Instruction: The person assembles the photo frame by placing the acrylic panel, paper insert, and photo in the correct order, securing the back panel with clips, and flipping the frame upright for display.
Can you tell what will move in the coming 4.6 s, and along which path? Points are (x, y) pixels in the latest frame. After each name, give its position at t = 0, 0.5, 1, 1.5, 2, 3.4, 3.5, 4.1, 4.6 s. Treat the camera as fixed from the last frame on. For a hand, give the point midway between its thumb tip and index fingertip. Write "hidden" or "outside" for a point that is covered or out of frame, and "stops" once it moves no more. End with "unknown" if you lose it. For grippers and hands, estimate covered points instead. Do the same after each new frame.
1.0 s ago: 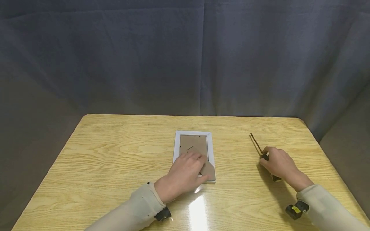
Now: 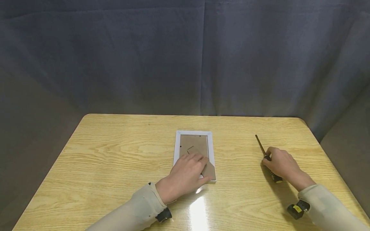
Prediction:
white photo frame: (194, 156) (194, 156) (194, 156) (194, 156) (194, 156) (194, 156) (194, 155) (195, 154) (196, 142)
left hand: (209, 165) (208, 165) (202, 161) (196, 155) (190, 152) (178, 157) (178, 160) (179, 159) (180, 142)
right hand: (261, 156) (260, 154) (257, 146) (247, 145) (237, 147) (213, 161) (213, 161) (213, 160) (213, 150)

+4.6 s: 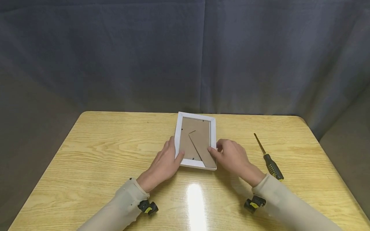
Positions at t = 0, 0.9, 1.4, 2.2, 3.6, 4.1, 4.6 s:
white photo frame: (195, 141) (195, 133) (198, 129) (201, 128) (198, 137) (200, 139) (201, 136)
left hand: (180, 141) (181, 131) (183, 129) (196, 131) (214, 150) (184, 121) (180, 121)
right hand: (212, 149) (210, 141) (202, 133) (203, 126) (204, 131) (211, 130) (215, 127)

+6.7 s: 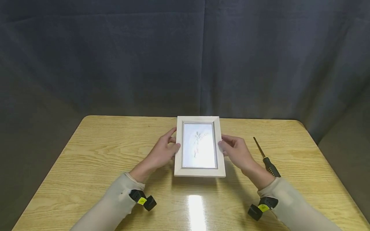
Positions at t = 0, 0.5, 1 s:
white photo frame: (199, 146) (198, 149) (199, 153)
right hand: (218, 137) (217, 141) (216, 144)

